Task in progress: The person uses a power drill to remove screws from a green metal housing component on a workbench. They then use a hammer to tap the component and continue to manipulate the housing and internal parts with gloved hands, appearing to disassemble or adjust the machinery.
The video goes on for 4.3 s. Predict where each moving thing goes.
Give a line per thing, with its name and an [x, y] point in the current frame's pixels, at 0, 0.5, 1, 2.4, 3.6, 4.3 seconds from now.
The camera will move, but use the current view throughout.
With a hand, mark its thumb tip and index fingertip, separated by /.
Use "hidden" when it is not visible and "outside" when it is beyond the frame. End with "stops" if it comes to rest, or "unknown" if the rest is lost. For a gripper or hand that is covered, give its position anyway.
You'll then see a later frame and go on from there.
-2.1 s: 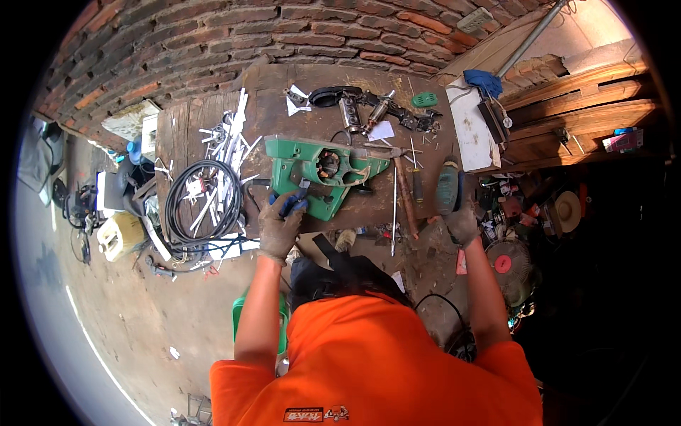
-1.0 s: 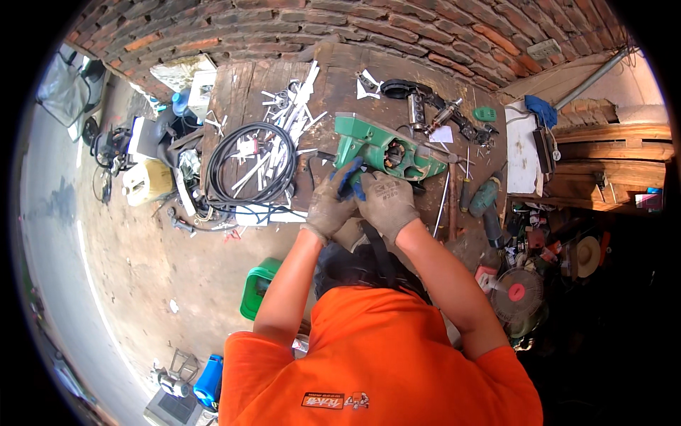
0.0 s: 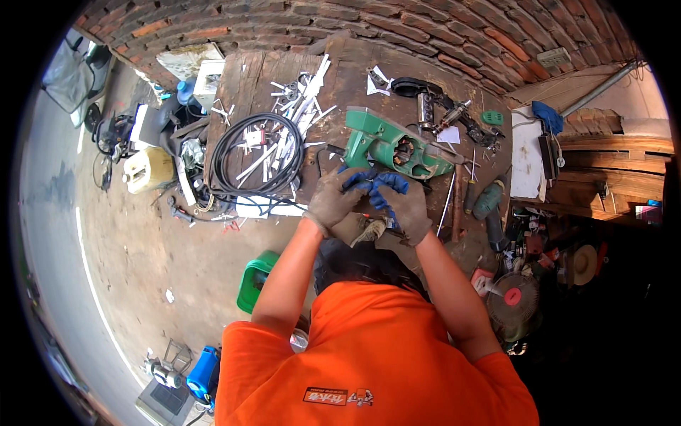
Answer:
teal cordless drill: [488, 202] [488, 202] [488, 202] [450, 201] [452, 173] [452, 177]
green handle cover: hidden [366, 183] [366, 185] [383, 192] stops
black power cord stub: [332, 149] [323, 150] [313, 148] hidden hidden hidden
left hand: [362, 189]/[366, 170] [364, 202]/[366, 177] [353, 193]/[356, 172] [371, 150]/[345, 135] [372, 153]/[351, 131] [374, 154]/[351, 131]
right hand: [379, 187]/[374, 185] [400, 196]/[388, 195] [480, 180]/[485, 177] [440, 234]/[442, 203] [450, 209]/[445, 173] [452, 209]/[450, 173]

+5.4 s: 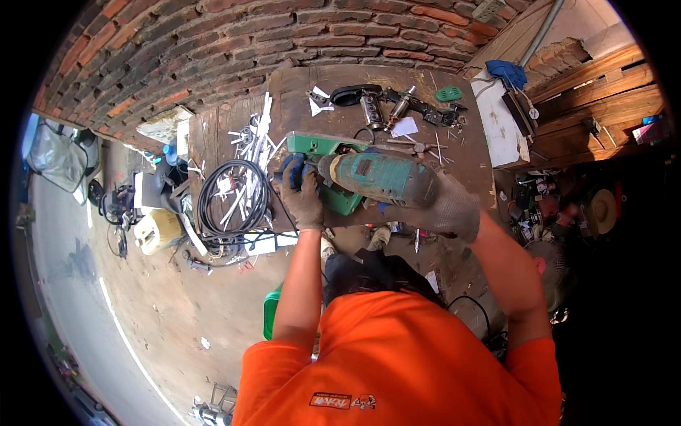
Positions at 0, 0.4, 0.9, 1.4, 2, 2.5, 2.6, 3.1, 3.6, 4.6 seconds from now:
green power tool housing: [325, 165] [341, 168] [338, 167] [337, 164] [335, 158] [334, 160] [333, 158] stops
teal cordless drill: [383, 179] [496, 179] [470, 180] stops
right hand: [385, 218]/[389, 168] [479, 209]/[483, 174] [473, 199]/[485, 167] [318, 173]/[331, 155] [316, 172]/[325, 164] [313, 170]/[325, 162] [314, 168]/[327, 161] [315, 170]/[327, 162] [312, 172]/[322, 158] [313, 176]/[321, 162]

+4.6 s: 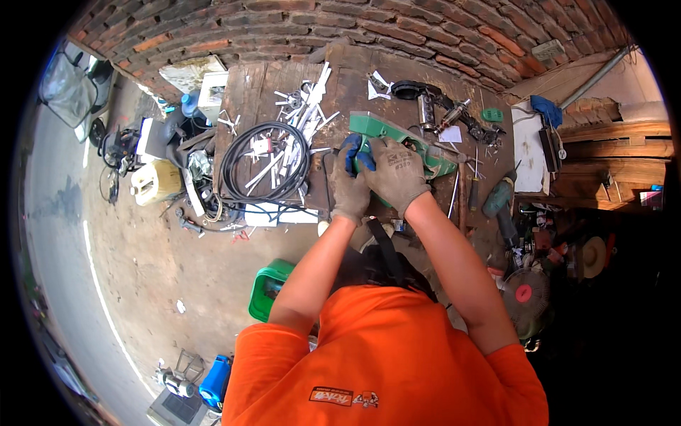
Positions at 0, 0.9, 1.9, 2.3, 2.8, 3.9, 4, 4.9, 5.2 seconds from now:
left hand: [368, 161]/[355, 142] [368, 161]/[350, 141] [358, 162]/[368, 159] [353, 168]/[363, 168] [351, 180]/[358, 169] [356, 185]/[359, 172] [356, 187]/[358, 173] [337, 189]/[342, 182] [319, 166]/[315, 149]
right hand: [367, 160]/[377, 147] [369, 156]/[377, 156] [372, 173]/[366, 169] [365, 184]/[375, 163] [362, 189]/[364, 164] [364, 190]/[371, 170] [363, 191]/[370, 171] [480, 180]/[489, 179] [475, 177]/[484, 174]

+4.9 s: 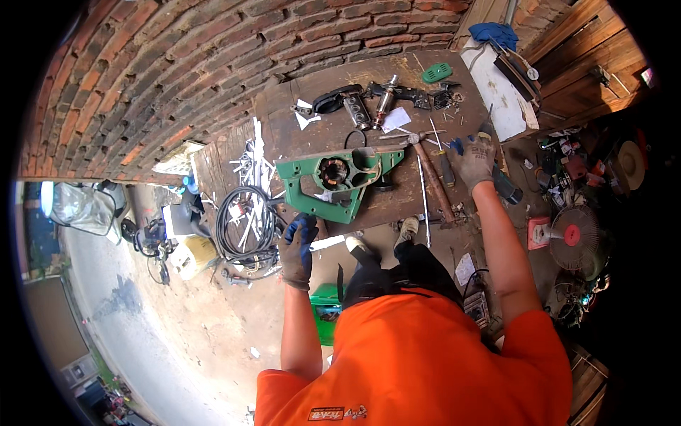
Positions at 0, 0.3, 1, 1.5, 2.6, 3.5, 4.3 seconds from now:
teal cordless drill: [490, 162] [490, 162] [490, 162] [490, 162] [490, 162] [478, 164] [499, 216]
green handle cover: [325, 210] [325, 210] [320, 210] [315, 210] [468, 175] [469, 118] [469, 118]
black power cord stub: [275, 202] [275, 202] [275, 202] [275, 202] [275, 202] [275, 202] [300, 233]
left hand: [300, 224]/[306, 215] [272, 215]/[264, 202] [285, 213]/[290, 201] [303, 171]/[310, 168] [291, 195]/[273, 179] [328, 249]/[329, 244] [341, 218]/[338, 215]
right hand: [451, 147]/[463, 141] [438, 150]/[451, 141] [306, 214]/[335, 203] [309, 210]/[324, 203] [455, 196]/[468, 172] [480, 156]/[485, 128] [488, 239]/[484, 212]

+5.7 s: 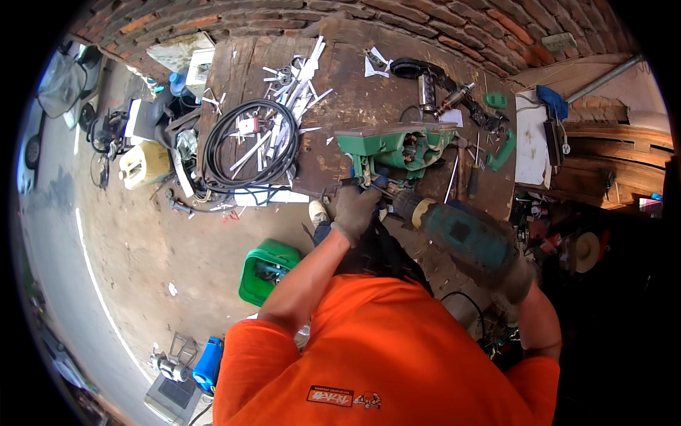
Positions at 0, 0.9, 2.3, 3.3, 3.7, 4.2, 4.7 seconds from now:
teal cordless drill: [463, 234] [471, 226] [476, 208] [537, 201] [496, 187] [510, 191] [510, 191]
black power cord stub: [343, 184] [340, 184] [343, 185] [342, 183] [338, 181] [333, 181] [325, 180]
left hand: [385, 181]/[381, 178] [386, 178]/[382, 177] [382, 179]/[383, 184] [374, 174]/[372, 179] [369, 173]/[370, 180] [363, 186]/[363, 182] [353, 180]/[354, 178]
right hand: [458, 263]/[459, 213] [463, 257]/[465, 213] [465, 246]/[457, 216] [516, 221]/[535, 195] [488, 204]/[510, 182] [368, 193]/[380, 174] [359, 179]/[367, 174]

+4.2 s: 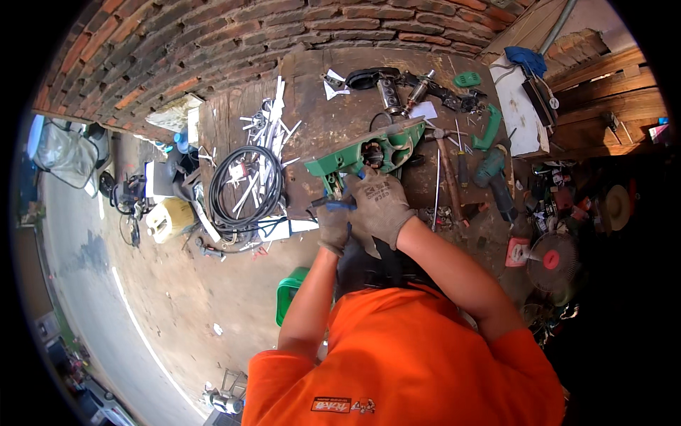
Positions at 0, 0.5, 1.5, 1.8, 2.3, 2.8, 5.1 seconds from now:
black power cord stub: [319, 202] [314, 203] [317, 202] [317, 202] [318, 207] [338, 231] hidden
black trigger switch with wires: hidden hidden [385, 196] [385, 196] [390, 199] [394, 210] [382, 187]
left hand: [351, 201]/[351, 197] [341, 197]/[343, 195] [346, 218]/[343, 215] [330, 210]/[314, 191] [327, 208]/[320, 198] [350, 241]/[342, 222] [390, 363]/[388, 363]
right hand: [346, 207]/[356, 186] [336, 196]/[347, 189] [468, 149]/[480, 151] [392, 219]/[393, 185] [388, 212]/[386, 179] [386, 229]/[387, 195] [385, 201]/[375, 165]

